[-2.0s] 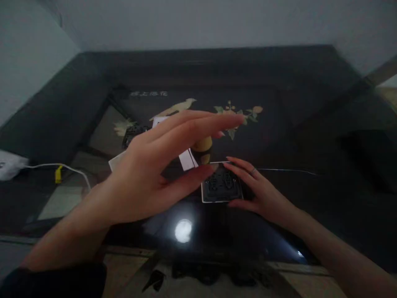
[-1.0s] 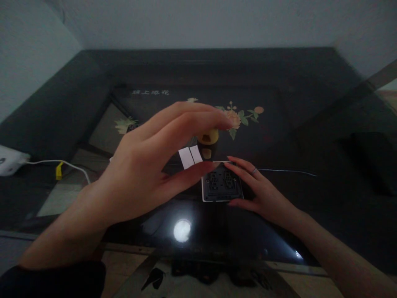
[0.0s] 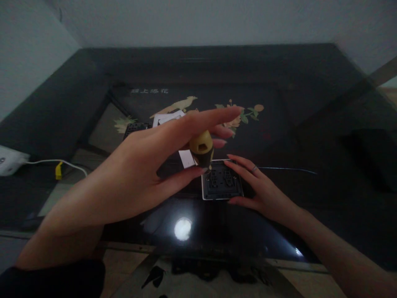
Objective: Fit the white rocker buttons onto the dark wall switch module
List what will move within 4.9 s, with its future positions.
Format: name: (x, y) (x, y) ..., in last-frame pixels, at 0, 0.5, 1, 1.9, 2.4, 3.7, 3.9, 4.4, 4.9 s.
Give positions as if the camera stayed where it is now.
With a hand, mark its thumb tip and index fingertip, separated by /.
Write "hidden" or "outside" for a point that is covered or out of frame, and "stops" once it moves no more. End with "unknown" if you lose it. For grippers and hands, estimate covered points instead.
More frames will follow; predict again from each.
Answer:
yellow and black screwdriver: (202, 149) (200, 150) (205, 147) (200, 150) (188, 151) (177, 148) (170, 121) (183, 140) (196, 149)
small metal screw: (210, 168) (210, 169) (210, 169) (208, 169) (210, 181) stops
left hand: (207, 168)/(233, 112) (203, 166)/(232, 111) (209, 166)/(234, 117) (203, 166)/(235, 108) (196, 165)/(217, 126) (199, 160)/(188, 140) (171, 130)/(168, 114) (176, 148)/(183, 138) (189, 154)/(197, 144)

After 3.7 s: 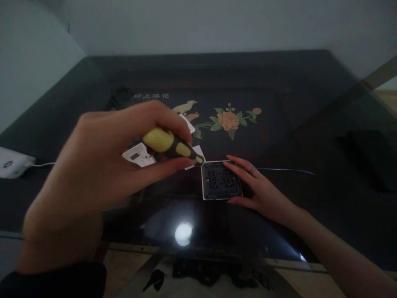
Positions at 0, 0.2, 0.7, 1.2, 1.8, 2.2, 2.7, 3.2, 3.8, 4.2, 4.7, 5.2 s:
yellow and black screwdriver: (177, 148) (171, 124) (183, 142) (196, 150) (193, 148) (189, 148) stops
dark wall switch module: (221, 180) (221, 180) (221, 180) (221, 180) (221, 180) (224, 184) (223, 182) (223, 182) (223, 181) (207, 186) (203, 183) (202, 183)
left hand: (198, 159)/(187, 141) (172, 132)/(169, 118) (176, 150)/(183, 140) (189, 155)/(197, 146) (189, 155)/(195, 146) (205, 182)/(212, 159) (213, 202)/(217, 161) (213, 202)/(218, 164) (216, 208)/(216, 157) (199, 183)/(211, 181) (203, 178)/(209, 169) (204, 182)/(208, 170)
right hand: (228, 196)/(222, 163) (229, 196)/(222, 163) (231, 197)/(224, 165) (233, 198)/(225, 165) (226, 204)/(219, 168) (220, 198)/(209, 173) (218, 197)/(212, 175) (220, 198)/(214, 180) (232, 195)/(215, 186) (208, 204)/(190, 203) (225, 183)/(220, 172) (223, 183)/(214, 175)

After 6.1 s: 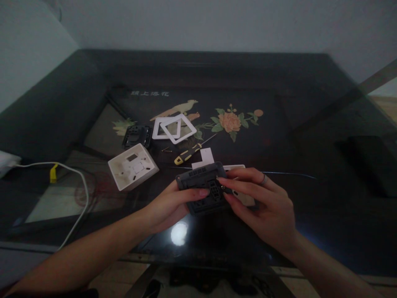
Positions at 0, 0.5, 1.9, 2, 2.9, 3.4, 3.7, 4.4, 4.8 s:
dark wall switch module: (205, 189) (205, 192) (205, 193) (205, 195) (206, 197) (207, 198) (207, 193) (217, 190) (221, 194)
small metal screw: (223, 188) (223, 189) (222, 196) (222, 198) (222, 200) (226, 204) (249, 181) hidden hidden
left hand: (210, 193)/(214, 176) (216, 194)/(217, 177) (216, 191)/(218, 180) (216, 193)/(218, 181) (215, 190)/(217, 179) (217, 195)/(219, 179) (215, 187)/(212, 171) (217, 203)/(218, 159) (213, 202)/(214, 158)
right hand: (229, 191)/(219, 182) (228, 187)/(226, 187) (227, 196)/(223, 195) (227, 197)/(224, 196) (226, 197)/(224, 198) (231, 202)/(226, 206) (253, 180)/(253, 181) (238, 188)/(216, 176) (230, 209)/(208, 189)

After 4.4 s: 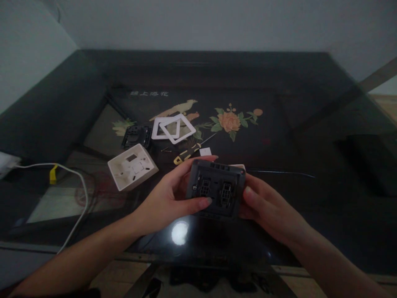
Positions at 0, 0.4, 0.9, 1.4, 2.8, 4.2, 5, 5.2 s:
dark wall switch module: (215, 190) (219, 194) (227, 197) (231, 200) (231, 198) (146, 139) (169, 149) (178, 153)
small metal screw: (194, 188) (199, 189) (206, 191) (207, 195) (167, 150) hidden hidden hidden
left hand: (215, 203)/(216, 160) (212, 202)/(212, 158) (212, 213)/(216, 162) (206, 201)/(213, 182) (167, 150)/(167, 151) (145, 148)/(137, 115) (167, 155)/(178, 126) (180, 165)/(183, 128)
right hand: (236, 188)/(215, 176) (228, 209)/(207, 189) (229, 204)/(214, 184) (225, 209)/(214, 187) (226, 204)/(217, 188) (158, 149)/(160, 142) (213, 166)/(208, 149) (213, 166)/(206, 148)

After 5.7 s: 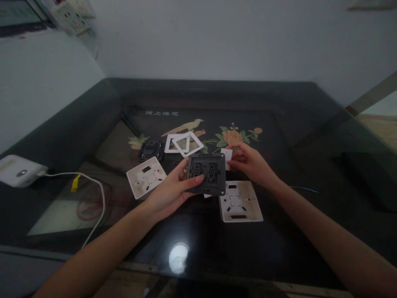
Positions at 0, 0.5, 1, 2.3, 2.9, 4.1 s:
dark wall switch module: (207, 174) (217, 183) (216, 187) (219, 202) (215, 192) (216, 196)
white rocker button: (226, 158) (250, 176) (247, 179) (232, 198) (228, 191) (227, 193)
left hand: (207, 177)/(202, 160) (222, 208)/(217, 171) (226, 215)/(217, 171) (231, 239)/(222, 171) (232, 225)/(218, 173) (226, 217)/(210, 185)
right hand: (227, 163)/(227, 151) (248, 183)/(245, 164) (248, 195)/(239, 169) (233, 215)/(232, 177) (224, 233)/(224, 183) (229, 214)/(221, 184)

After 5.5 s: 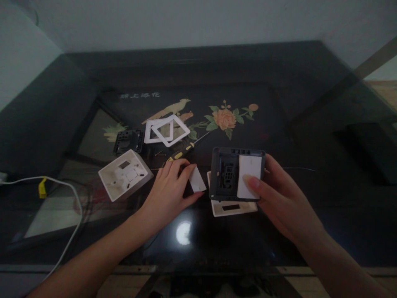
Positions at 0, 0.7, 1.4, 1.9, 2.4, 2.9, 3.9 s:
dark wall switch module: (238, 175) (236, 172) (222, 187) (222, 187) (219, 193) (215, 198) (213, 200)
white rocker button: (249, 176) (243, 175) (225, 193) (226, 193) (224, 199) (223, 203) (222, 206)
white rocker button: (197, 180) (191, 167) (204, 186) (206, 188) (203, 193) (200, 198) (197, 203)
left hand: (196, 188)/(197, 167) (194, 179)/(190, 148) (204, 194)/(209, 171) (205, 198)/(213, 173) (206, 202)/(210, 179) (210, 209)/(205, 172) (209, 206)/(201, 188)
right hand: (243, 177)/(242, 162) (237, 181)/(242, 161) (223, 202)/(224, 173) (223, 201)/(226, 173) (220, 210)/(222, 178) (220, 212)/(216, 184) (215, 215)/(208, 188)

